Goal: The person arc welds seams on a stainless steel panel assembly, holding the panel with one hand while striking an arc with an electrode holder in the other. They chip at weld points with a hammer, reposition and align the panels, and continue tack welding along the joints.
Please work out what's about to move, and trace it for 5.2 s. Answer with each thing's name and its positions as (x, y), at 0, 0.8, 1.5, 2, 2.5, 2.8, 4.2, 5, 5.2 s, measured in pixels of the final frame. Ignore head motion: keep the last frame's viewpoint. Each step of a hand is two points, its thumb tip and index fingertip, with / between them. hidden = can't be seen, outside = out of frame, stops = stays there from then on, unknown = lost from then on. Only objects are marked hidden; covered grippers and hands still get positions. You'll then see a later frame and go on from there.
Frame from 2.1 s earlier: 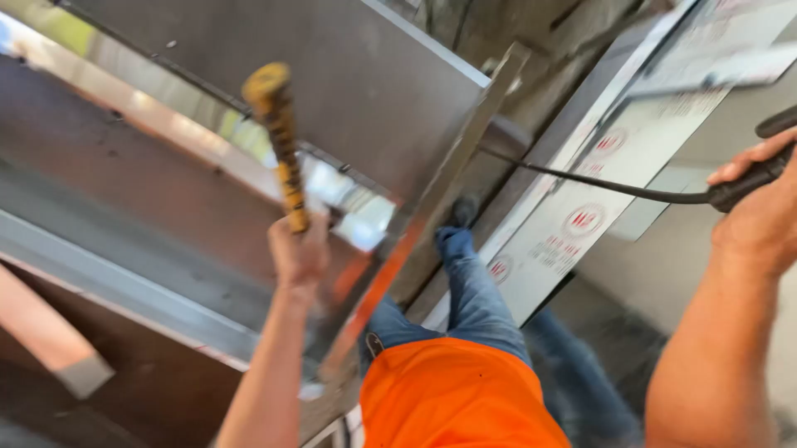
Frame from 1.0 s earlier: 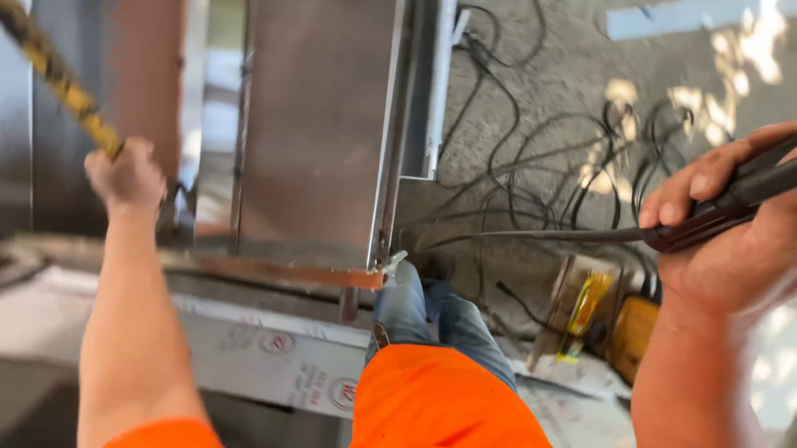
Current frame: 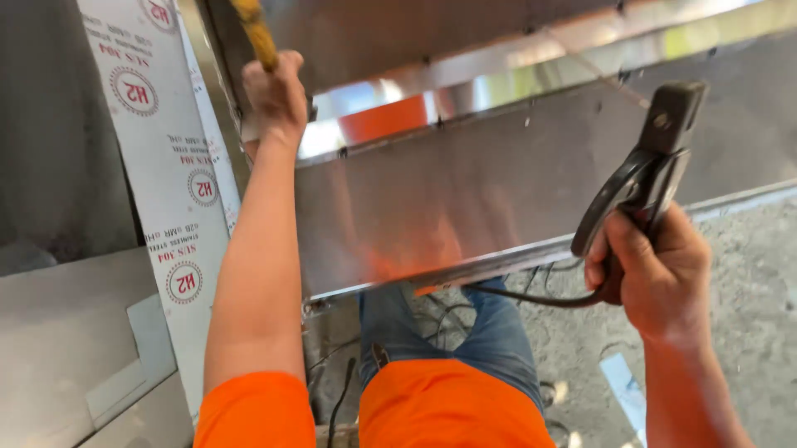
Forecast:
hammer with yellow handle: (268, 60) (348, 173) (327, 148) (317, 122) (319, 99) (328, 92) (313, 87) (327, 88) (327, 90)
black electrode holder with rod and cable: (648, 187) hidden hidden (476, 7) (471, 31) (460, 31) (422, 21) outside outside
left hand: (294, 75)/(288, 80) (324, 134)/(309, 132) (327, 117)/(330, 138) (328, 106)/(311, 114) (333, 85)/(313, 90) (334, 81)/(317, 88) (325, 74)/(311, 85) (338, 73)/(323, 87) (339, 76)/(326, 90)

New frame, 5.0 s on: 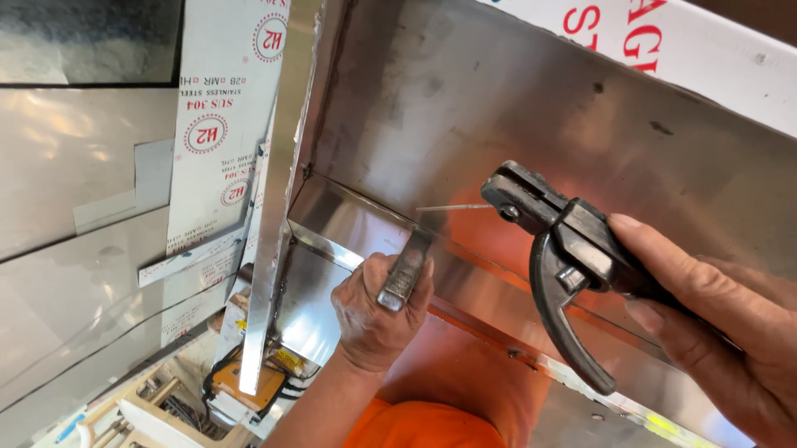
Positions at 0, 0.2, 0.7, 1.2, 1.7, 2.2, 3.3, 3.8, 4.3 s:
hammer with yellow handle: (403, 273) (403, 271) (404, 270) (403, 271) (400, 281) (402, 280) (394, 261) (405, 233) (366, 346)
black electrode holder with rod and cable: (585, 249) (579, 247) (559, 242) (553, 240) (548, 242) (559, 243) (780, 360) outside outside
left hand: (432, 259)/(401, 263) (431, 260)/(402, 268) (428, 259)/(401, 267) (427, 257)/(396, 267) (424, 259)/(407, 257) (426, 259)/(405, 265) (420, 251)/(387, 267) (434, 226)/(400, 227) (419, 313)/(391, 289)
right hand: (654, 304)/(643, 220) (642, 301)/(624, 215) (614, 282)/(593, 211) (611, 282)/(587, 211) (612, 306)/(575, 237) (625, 295)/(601, 220) (783, 433)/outside unknown

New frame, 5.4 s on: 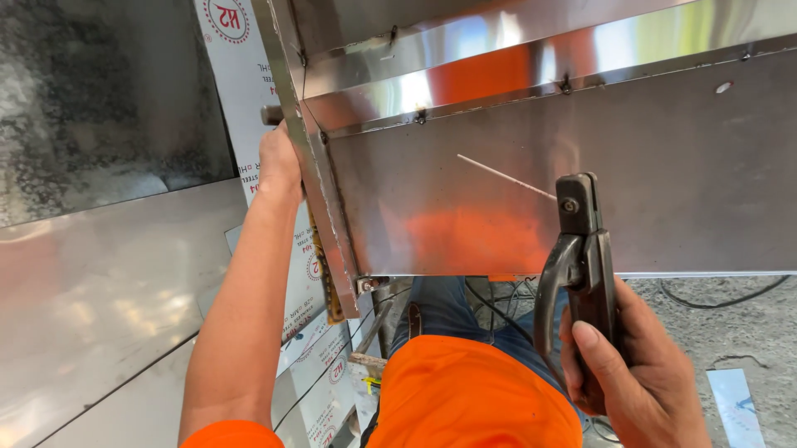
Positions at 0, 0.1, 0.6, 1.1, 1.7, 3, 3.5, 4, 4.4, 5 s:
hammer with yellow handle: (299, 199) (298, 200) (306, 202) (308, 206) (322, 241) stops
black electrode holder with rod and cable: (585, 280) (585, 278) (576, 250) (479, 198) (396, 171) (373, 170) stops
left hand: (297, 115)/(309, 128) (287, 110)/(305, 116) (326, 138)/(330, 121) (330, 140)/(339, 125) (326, 151)/(324, 131) (327, 150)/(322, 138) stops
right hand: (585, 329)/(583, 276) (586, 329)/(582, 279) (576, 301)/(567, 254) (479, 249)/(484, 192) (405, 213)/(417, 160) (383, 208)/(394, 160) stops

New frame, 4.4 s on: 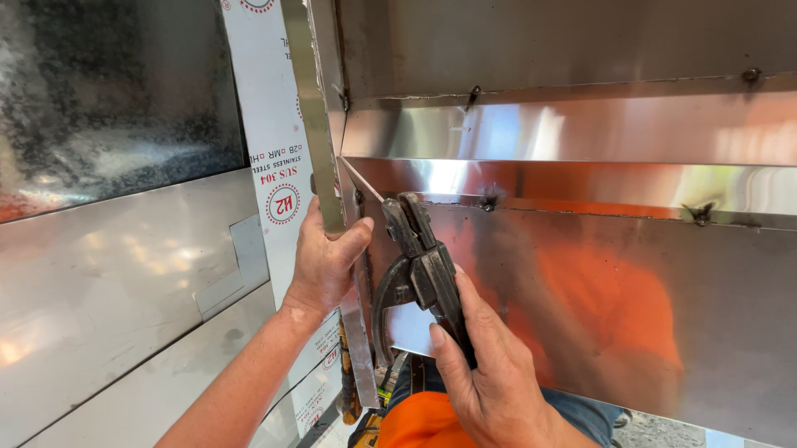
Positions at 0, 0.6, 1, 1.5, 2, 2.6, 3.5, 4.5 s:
hammer with yellow handle: (344, 332) (344, 333) (344, 332) (344, 330) (342, 334) (334, 278) (338, 278) hidden
black electrode holder with rod and cable: (427, 275) (426, 276) (427, 277) (434, 283) (445, 288) outside outside outside
left hand: (366, 225)/(359, 197) (366, 225)/(359, 200) (364, 227)/(357, 198) (364, 225)/(355, 198) (361, 224)/(355, 202) (372, 229)/(359, 204) (374, 186)/(338, 167) unknown
right hand: (437, 332)/(459, 270) (436, 331)/(457, 270) (433, 332)/(453, 269) (440, 336)/(464, 275) (450, 341)/(474, 280) outside outside outside

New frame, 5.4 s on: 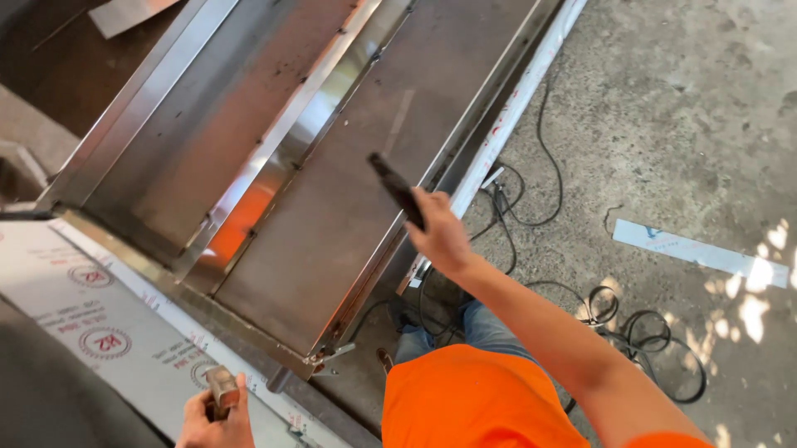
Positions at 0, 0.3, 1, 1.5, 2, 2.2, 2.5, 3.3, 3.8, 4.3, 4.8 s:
hammer with yellow handle: (220, 396) (241, 383) (294, 350) (381, 313) (569, 246) (611, 215) (685, 138) outside outside outside outside
black electrode holder with rod and cable: (401, 193) (350, 188) (358, 194) stops
right hand: (408, 226)/(416, 186) (364, 219)/(360, 189) (384, 235)/(400, 199) (514, 277)/(519, 269) (642, 271)/(639, 276) (696, 297)/(687, 306) (696, 251)/(688, 257) outside/(779, 9) outside outside outside

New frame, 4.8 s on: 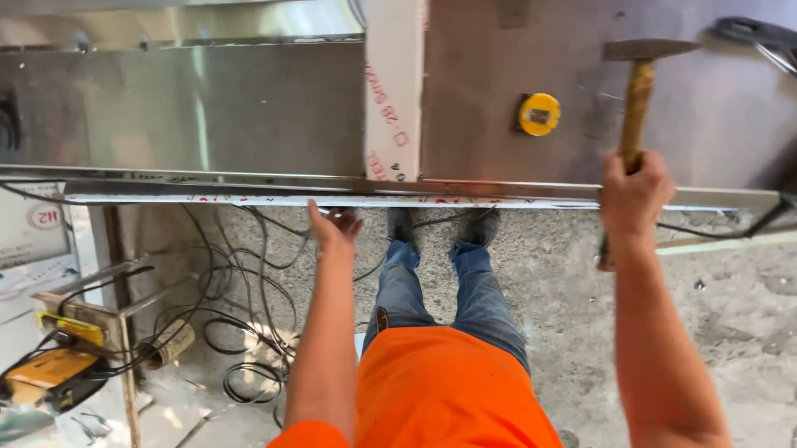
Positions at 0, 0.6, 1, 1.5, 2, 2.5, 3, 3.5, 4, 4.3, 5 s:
hammer with yellow handle: (633, 124) (620, 116) (620, 116) (620, 116) (620, 116) (620, 116) (620, 116) (620, 116) (620, 116) (620, 116) (621, 104)
left hand: (307, 201)/(336, 210) (283, 165)/(315, 141) (298, 169)/(329, 134) (303, 160)/(328, 131) (303, 167)/(328, 151) (300, 156)/(325, 132) (321, 179)/(349, 168) (321, 179)/(328, 184) (362, 141)/(368, 106) (410, 102)/(372, 69) (425, 101)/(371, 55)
right hand: (613, 153)/(624, 166) (431, 133)/(434, 105) (298, 179)/(320, 116) (314, 173)/(337, 118) (346, 152)/(362, 95) (306, 161)/(332, 104) (385, 118)/(433, 75) (374, 117)/(413, 96) (497, 185)/(519, 175) (590, 182)/(622, 171) (595, 172)/(632, 150)

